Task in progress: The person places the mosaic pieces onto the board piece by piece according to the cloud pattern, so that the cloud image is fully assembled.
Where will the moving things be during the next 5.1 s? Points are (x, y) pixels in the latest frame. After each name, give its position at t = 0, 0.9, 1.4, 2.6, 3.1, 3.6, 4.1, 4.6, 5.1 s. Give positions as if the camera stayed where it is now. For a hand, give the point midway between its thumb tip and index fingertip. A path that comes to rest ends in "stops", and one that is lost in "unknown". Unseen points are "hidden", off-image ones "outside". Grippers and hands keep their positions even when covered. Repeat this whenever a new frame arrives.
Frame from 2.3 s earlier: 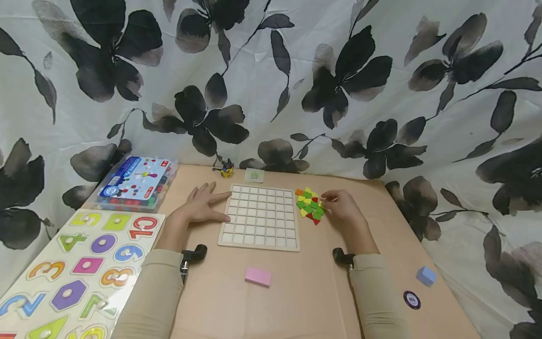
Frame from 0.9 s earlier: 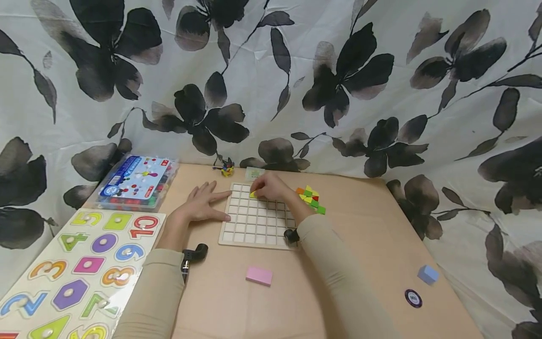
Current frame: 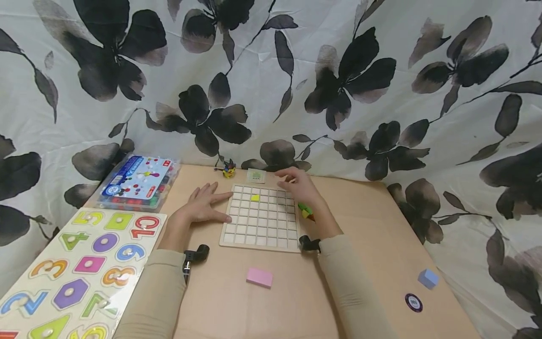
orange square tile: hidden (300, 193) (303, 181) (265, 197) stops
yellow triangle tile: hidden hidden hidden hidden hidden hidden (315, 195) (315, 194) (303, 183)
right hand: (275, 179) (297, 192) (301, 178) (263, 199) (268, 189) (307, 173) (314, 193) (315, 193) (301, 182)

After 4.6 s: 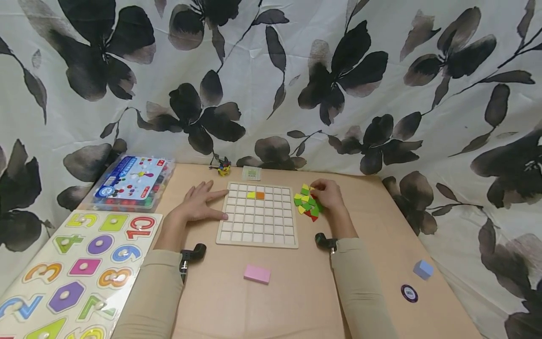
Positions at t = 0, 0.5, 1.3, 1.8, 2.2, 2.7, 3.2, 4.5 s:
yellow triangle tile: (311, 189) (298, 179) (268, 195) stops
yellow triangle tile: hidden hidden hidden hidden hidden (304, 197) (306, 198) (266, 187)
right hand: (310, 188) (296, 178) (265, 193) (268, 192) (290, 182) (303, 192) (303, 198) (267, 187)

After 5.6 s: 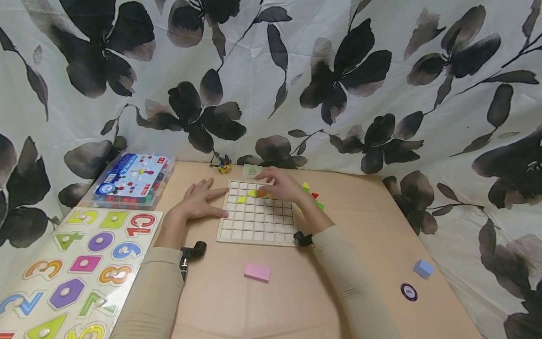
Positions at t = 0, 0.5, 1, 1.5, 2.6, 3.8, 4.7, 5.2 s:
green square tile: hidden (305, 191) (305, 191) (304, 191) (250, 199) stops
green square tile: hidden hidden hidden hidden hidden (311, 198) (310, 195) (281, 184)
right hand: (255, 185) (301, 182) (301, 193) (300, 188) (249, 202) (309, 193) (308, 192) (281, 184)

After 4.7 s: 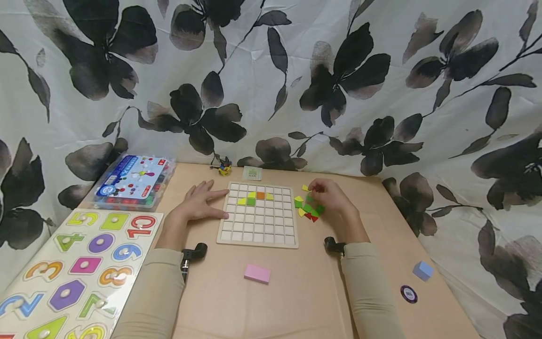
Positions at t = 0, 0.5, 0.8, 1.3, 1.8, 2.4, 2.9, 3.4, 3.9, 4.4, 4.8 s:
green square tile: (310, 197) (281, 185) (265, 193) (261, 200) stops
green square tile: (307, 207) (307, 207) (307, 207) (307, 207) (307, 207) (307, 207) (306, 207) (306, 206) (295, 186) (270, 198) (269, 203)
right hand: (308, 194) (281, 186) (265, 194) (259, 203) (265, 193) (302, 189) (305, 207) (305, 206) (295, 186) (270, 199) (269, 204)

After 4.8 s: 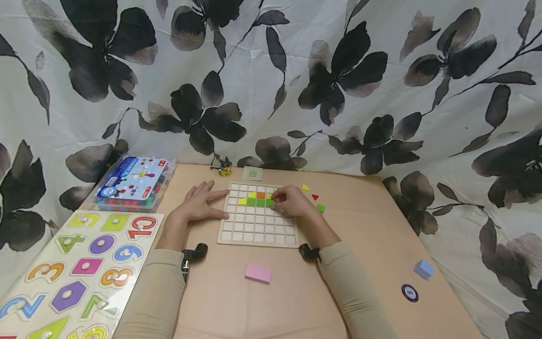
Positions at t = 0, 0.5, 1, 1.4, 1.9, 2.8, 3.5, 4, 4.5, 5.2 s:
yellow triangle tile: (301, 211) (301, 211) (299, 210) (299, 210) (285, 199) (277, 203) stops
yellow triangle tile: (305, 187) (305, 187) (305, 187) (305, 187) hidden hidden hidden (304, 186) (298, 186) (244, 199)
right hand: (270, 204) (285, 194) (298, 213) (297, 213) (283, 201) (275, 203) (298, 180) (302, 187) (296, 186) (242, 201)

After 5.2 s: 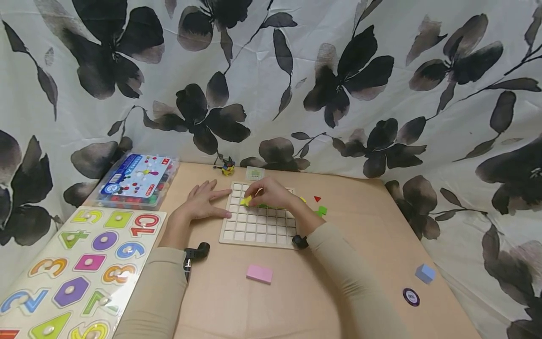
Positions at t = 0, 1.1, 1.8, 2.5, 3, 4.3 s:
yellow triangle tile: (247, 200) (244, 210) stops
right hand: (245, 201) (242, 213) (240, 212) (274, 187) (303, 192) (295, 198)

